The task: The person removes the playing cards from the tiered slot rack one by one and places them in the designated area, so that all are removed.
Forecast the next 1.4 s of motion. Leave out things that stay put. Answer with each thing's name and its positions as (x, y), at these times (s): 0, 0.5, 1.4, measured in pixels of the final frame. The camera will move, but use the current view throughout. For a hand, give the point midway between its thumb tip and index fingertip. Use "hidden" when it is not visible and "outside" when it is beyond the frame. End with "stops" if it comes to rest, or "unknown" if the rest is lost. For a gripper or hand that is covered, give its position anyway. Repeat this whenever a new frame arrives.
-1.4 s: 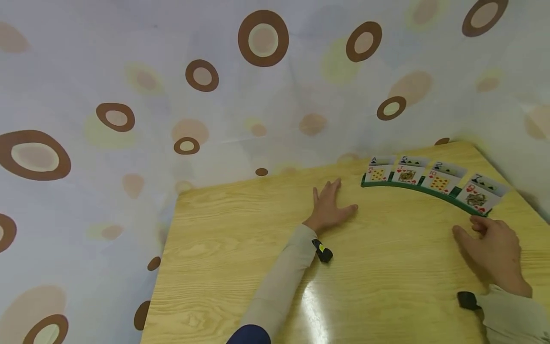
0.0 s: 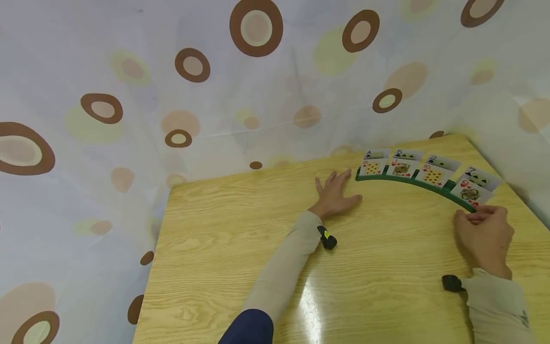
green curved card rack: (417, 182) (417, 182) (406, 190)
ten of diamonds card: (433, 177) (433, 177) (423, 184)
jack of hearts card: (401, 169) (401, 169) (391, 179)
eight of diamonds card: (372, 168) (372, 168) (363, 180)
right hand: (464, 209) (475, 204) (468, 208)

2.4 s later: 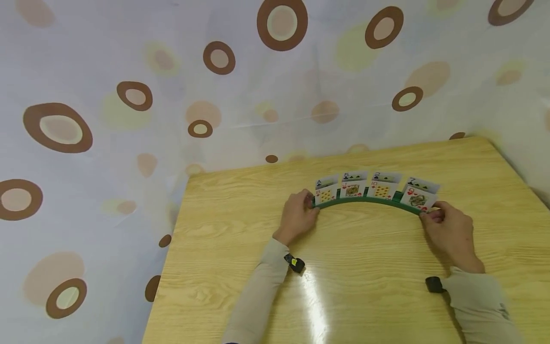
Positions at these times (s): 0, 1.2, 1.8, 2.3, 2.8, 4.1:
green curved card rack: (366, 198) (327, 203) stops
queen of hearts card: (418, 200) (372, 201) (368, 197) (368, 198) (368, 198) (361, 205)
ten of diamonds card: (382, 191) (340, 196) stops
jack of hearts card: (352, 190) (313, 199) stops
eight of diamonds card: (326, 195) (288, 207) stops
left hand: (321, 202) (287, 216) stops
right hand: (426, 209) (383, 208) (379, 205) (381, 203) (382, 205) (373, 211)

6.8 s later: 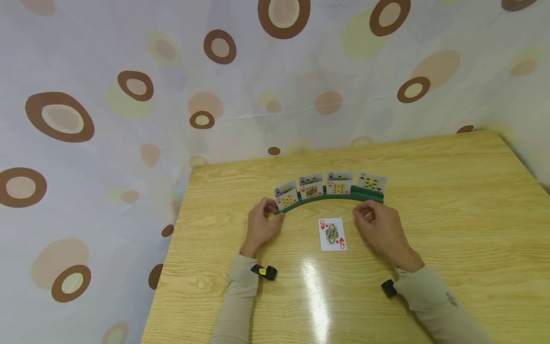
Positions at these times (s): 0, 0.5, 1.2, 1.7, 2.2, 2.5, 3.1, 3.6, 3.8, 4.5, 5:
ten of diamonds card: (339, 188) (339, 188) (339, 189) (342, 189) (346, 197) (350, 203) (354, 217) (357, 224) (358, 228) stops
right hand: (358, 212) (358, 191) (355, 188) (358, 187) (363, 194) (364, 199) (370, 206) (372, 214) (372, 217) (371, 223) (372, 222)

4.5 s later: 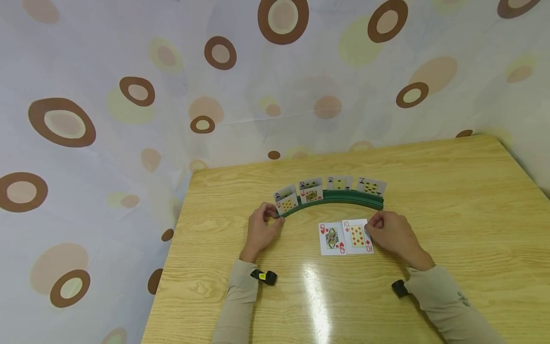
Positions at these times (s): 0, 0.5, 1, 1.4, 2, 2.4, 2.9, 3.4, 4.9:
jack of hearts card: (311, 195) (311, 195) (311, 195) (311, 195) (311, 195) (311, 195) (311, 195) (312, 196) (355, 219)
right hand: (371, 227) (372, 226) (370, 225) (357, 211) (341, 196) (333, 192) (327, 190) (327, 192) (370, 214)

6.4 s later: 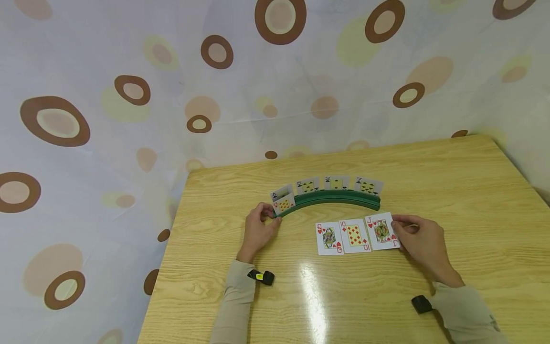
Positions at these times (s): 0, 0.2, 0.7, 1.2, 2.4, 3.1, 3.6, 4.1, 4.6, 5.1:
right hand: (394, 219) (394, 219) (393, 221) (393, 221) (371, 215) (334, 205) (317, 201) (307, 198) (302, 199) (300, 200)

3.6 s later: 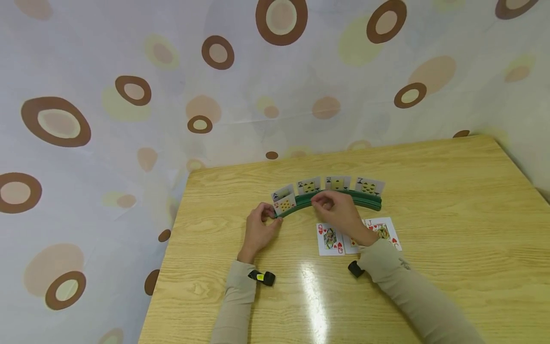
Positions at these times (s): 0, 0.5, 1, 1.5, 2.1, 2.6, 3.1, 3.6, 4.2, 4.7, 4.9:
eight of diamonds card: (284, 204) (284, 204) (284, 204) (286, 204) (288, 204) (298, 204) (317, 212) (333, 212) (361, 216) (379, 220) (385, 220)
right hand: (318, 201) (308, 199) (303, 199) (301, 200) (303, 200) (314, 203) (333, 210) (349, 210) (377, 215) (396, 218) (402, 218)

